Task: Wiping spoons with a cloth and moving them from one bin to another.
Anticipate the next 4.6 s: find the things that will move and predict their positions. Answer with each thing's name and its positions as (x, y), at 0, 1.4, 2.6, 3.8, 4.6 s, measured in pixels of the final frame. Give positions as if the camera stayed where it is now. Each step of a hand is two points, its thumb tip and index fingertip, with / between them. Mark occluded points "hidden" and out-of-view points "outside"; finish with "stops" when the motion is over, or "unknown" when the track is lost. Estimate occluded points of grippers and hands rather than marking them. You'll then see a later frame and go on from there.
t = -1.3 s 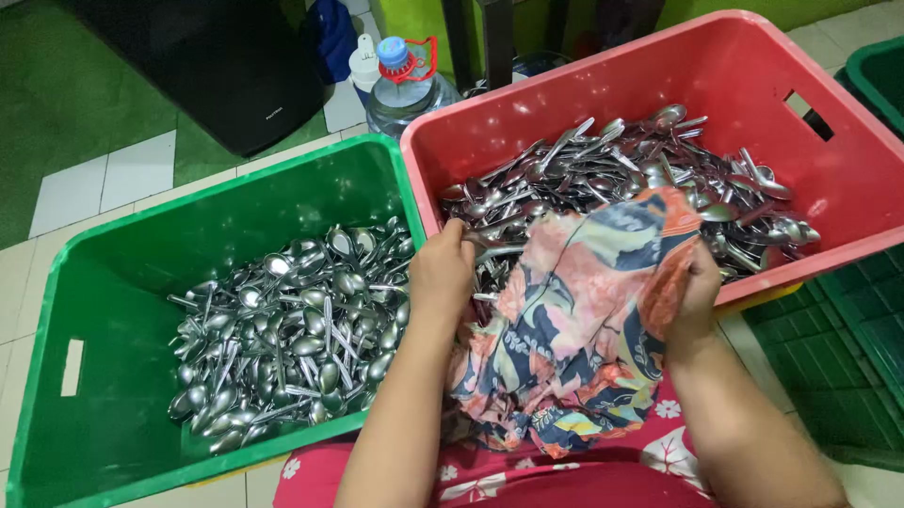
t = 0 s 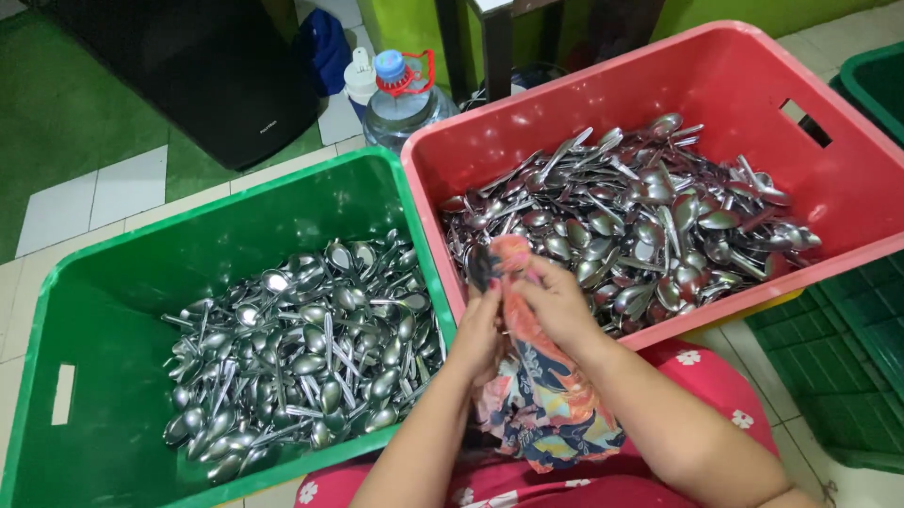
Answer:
floral cloth: (540, 370) (552, 366) (558, 359) (554, 358) (548, 376)
bunch of metal spoons: (480, 271) (496, 303) (504, 300) (498, 299) (474, 295)
metal spoon: hidden hidden hidden (557, 227) (510, 221)
left hand: (500, 285)/(508, 304) (507, 319)/(510, 316) (516, 312)/(515, 317) (515, 309)/(514, 310) (508, 299)/(495, 303)
right hand: (515, 288)/(505, 274) (530, 257)/(526, 250) (540, 240)/(538, 249) (549, 258)/(547, 248) (519, 305)/(502, 265)

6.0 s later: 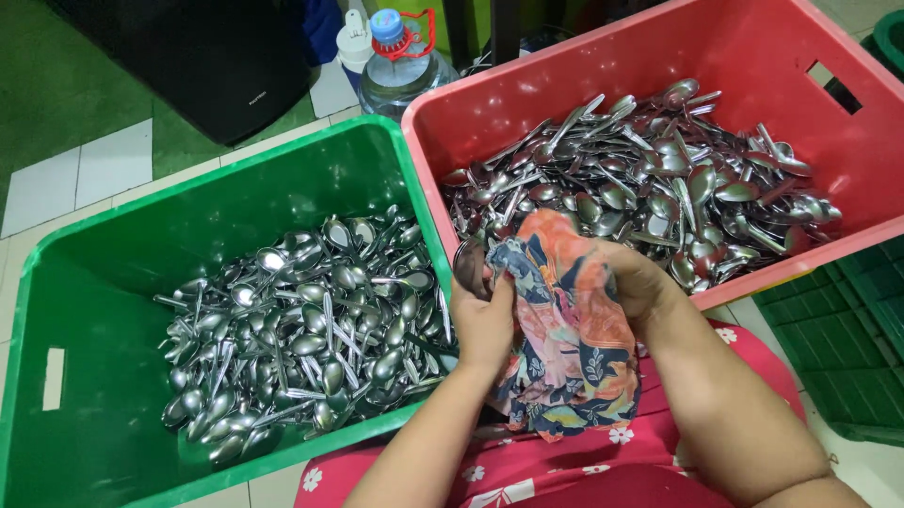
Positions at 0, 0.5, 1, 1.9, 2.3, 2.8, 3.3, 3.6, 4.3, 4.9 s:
floral cloth: (565, 325) (571, 311) (563, 349) (561, 328) (565, 330) (575, 331) (563, 330) (569, 328) (563, 335) (564, 343)
bunch of metal spoons: (472, 270) (491, 250) (496, 273) (502, 273) (511, 274) stops
left hand: (511, 279)/(489, 267) (493, 270)/(505, 264) (536, 274)/(518, 273) (514, 277)/(519, 274) (521, 277)/(525, 288) (524, 280)/(532, 290) (520, 279)/(521, 278) (529, 283)/(530, 284) (518, 292)/(518, 290) (525, 270)/(525, 280)
right hand: (591, 271)/(557, 255) (575, 245)/(562, 193) (508, 279)/(508, 231) (527, 271)/(545, 222) (536, 247)/(553, 210) (569, 201)/(561, 202) (536, 241)/(531, 207) (556, 215)/(544, 202) (559, 230)/(541, 219) (548, 251)/(534, 263)

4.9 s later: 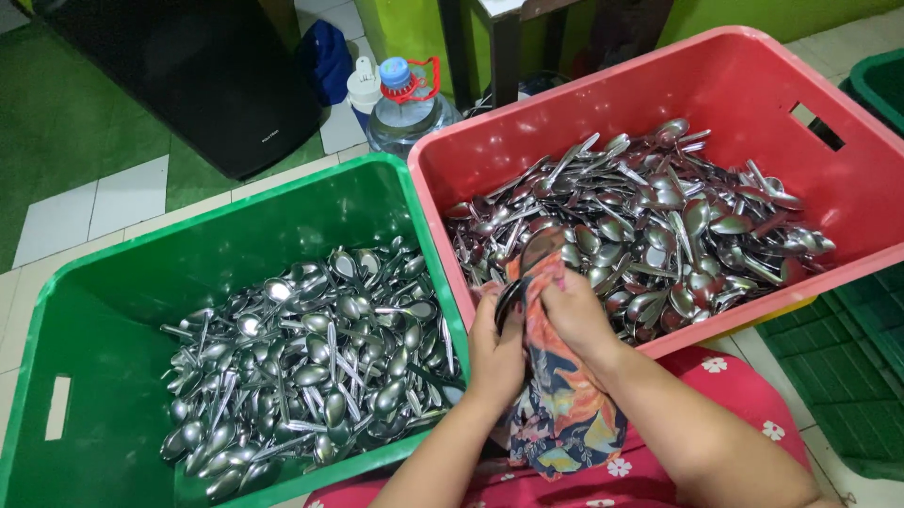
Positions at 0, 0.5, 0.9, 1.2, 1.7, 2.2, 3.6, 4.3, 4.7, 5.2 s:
metal spoon: (538, 254) (574, 228) (546, 244) (584, 223) (576, 225) (539, 225) (357, 410) stops
left hand: (518, 301)/(519, 311) (540, 317)/(523, 313) (522, 307)/(509, 301) (548, 315)/(529, 312) (549, 313)/(526, 314) (531, 314)/(520, 318) (530, 313)/(524, 293) (514, 311)/(523, 320) (514, 306)/(516, 315) (526, 319)/(528, 329)
right hand: (541, 282)/(528, 293) (571, 257)/(559, 262) (544, 285)/(536, 281) (574, 261)/(570, 264) (555, 269)/(556, 262) (547, 305)/(529, 270) (511, 319)/(514, 281) (528, 291)/(530, 258) (522, 303)/(524, 253) (537, 252)/(537, 238)

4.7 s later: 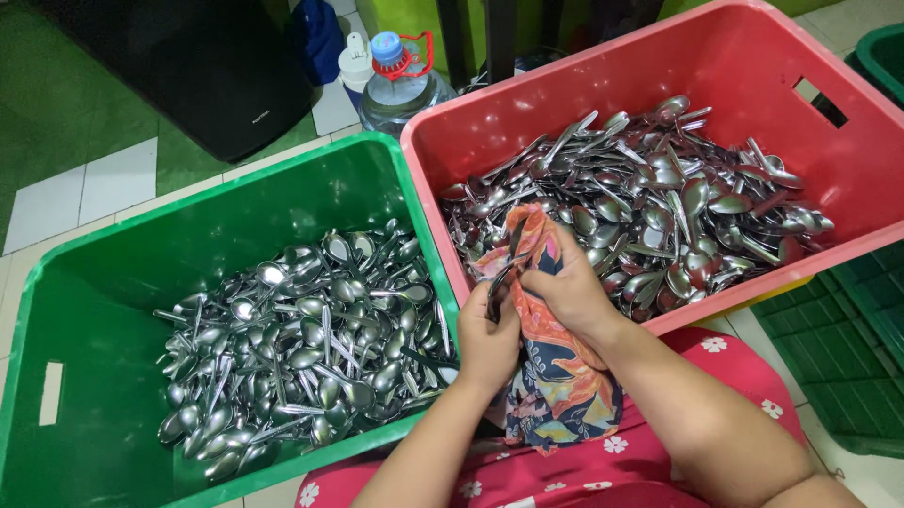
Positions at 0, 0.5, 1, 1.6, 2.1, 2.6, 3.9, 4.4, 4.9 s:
floral cloth: (557, 346) (563, 341) (556, 344) (567, 338) (562, 353) (558, 361) (559, 346) (559, 369) (568, 312)
bunch of metal spoons: (500, 292) (517, 287) (511, 290) (524, 288) (528, 291) (515, 287) (493, 288) (506, 317) (494, 281)
metal spoon: (516, 240) hidden hidden hidden (534, 243) (526, 233) (510, 196) (418, 380) (418, 380)
left hand: (513, 285)/(515, 293) (525, 298)/(528, 308) (514, 297)/(520, 306) (519, 300)/(521, 309) (513, 310)/(520, 303) (500, 304)/(511, 297) (534, 283)/(514, 295) (528, 310)/(522, 316) (529, 288)/(501, 261)
right hand: (521, 282)/(523, 231) (537, 229)/(537, 215) (534, 268)/(533, 243) (549, 222)/(545, 217) (555, 248)/(545, 242) (513, 276)/(513, 268) (533, 271)/(534, 231) (500, 285)/(490, 265) (599, 227)/(579, 228)

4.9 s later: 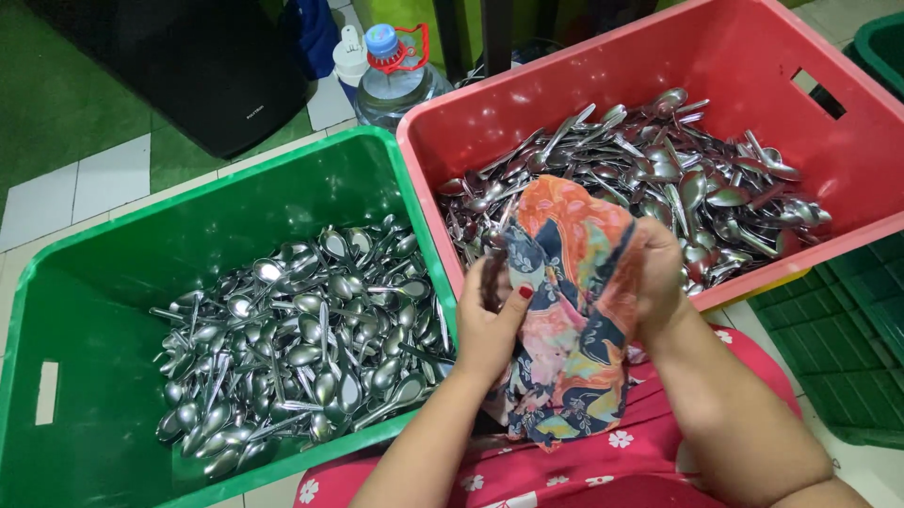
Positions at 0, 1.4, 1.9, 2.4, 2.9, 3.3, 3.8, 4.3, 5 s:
floral cloth: (568, 310) (567, 317) (573, 317) (565, 330) (565, 329) (565, 344) (566, 331) (562, 336) (569, 328)
bunch of metal spoons: (493, 279) (481, 206) (496, 262) (487, 255) (476, 272) (489, 274) (506, 282) (501, 277) (519, 278)
metal spoon: hidden hidden hidden (497, 245) (505, 245) (514, 239) (526, 232) (539, 224) (538, 240)
left hand: (528, 286)/(500, 260) (540, 202)/(514, 197) (503, 293)/(511, 269) (498, 270)/(501, 267) (506, 265)/(503, 270) (513, 279)/(513, 269) (526, 282)/(531, 279) (513, 273)/(521, 289) (525, 283)/(528, 296)
right hand: (598, 225)/(578, 226) (613, 185)/(599, 192) (629, 239)/(613, 232) (550, 288)/(544, 234) (568, 258)/(549, 236) (518, 265)/(524, 241) (548, 226)/(549, 228) (526, 270)/(532, 248) (559, 213)/(555, 211)

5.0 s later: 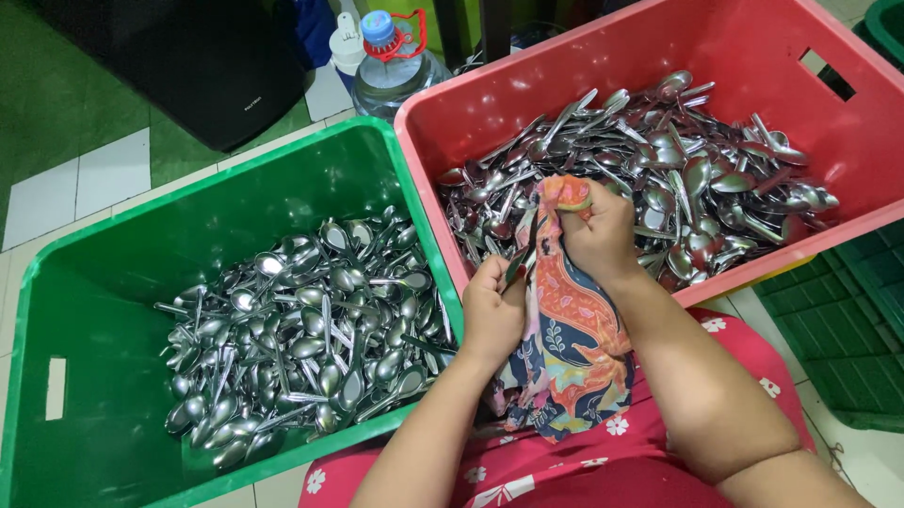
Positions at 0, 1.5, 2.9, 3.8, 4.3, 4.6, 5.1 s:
floral cloth: (568, 317) (561, 324) (562, 327) (560, 320) (557, 334) stops
bunch of metal spoons: (517, 268) (519, 276) (484, 271) (494, 252) (510, 302) hidden hidden
metal spoon: (535, 229) (534, 226) (559, 170) (348, 395) hidden hidden hidden
left hand: (523, 272)/(526, 286) (529, 279)/(526, 288) (526, 271)/(515, 276) (501, 262)/(502, 260) (544, 287)/(537, 293) (528, 284)/(530, 305) (520, 292)/(533, 300)
right hand: (557, 201)/(552, 199) (557, 211)/(557, 209) (526, 267)/(517, 239) (564, 203)/(555, 215) (523, 282)/(528, 258) (538, 231)/(533, 230) (521, 270)/(522, 236)

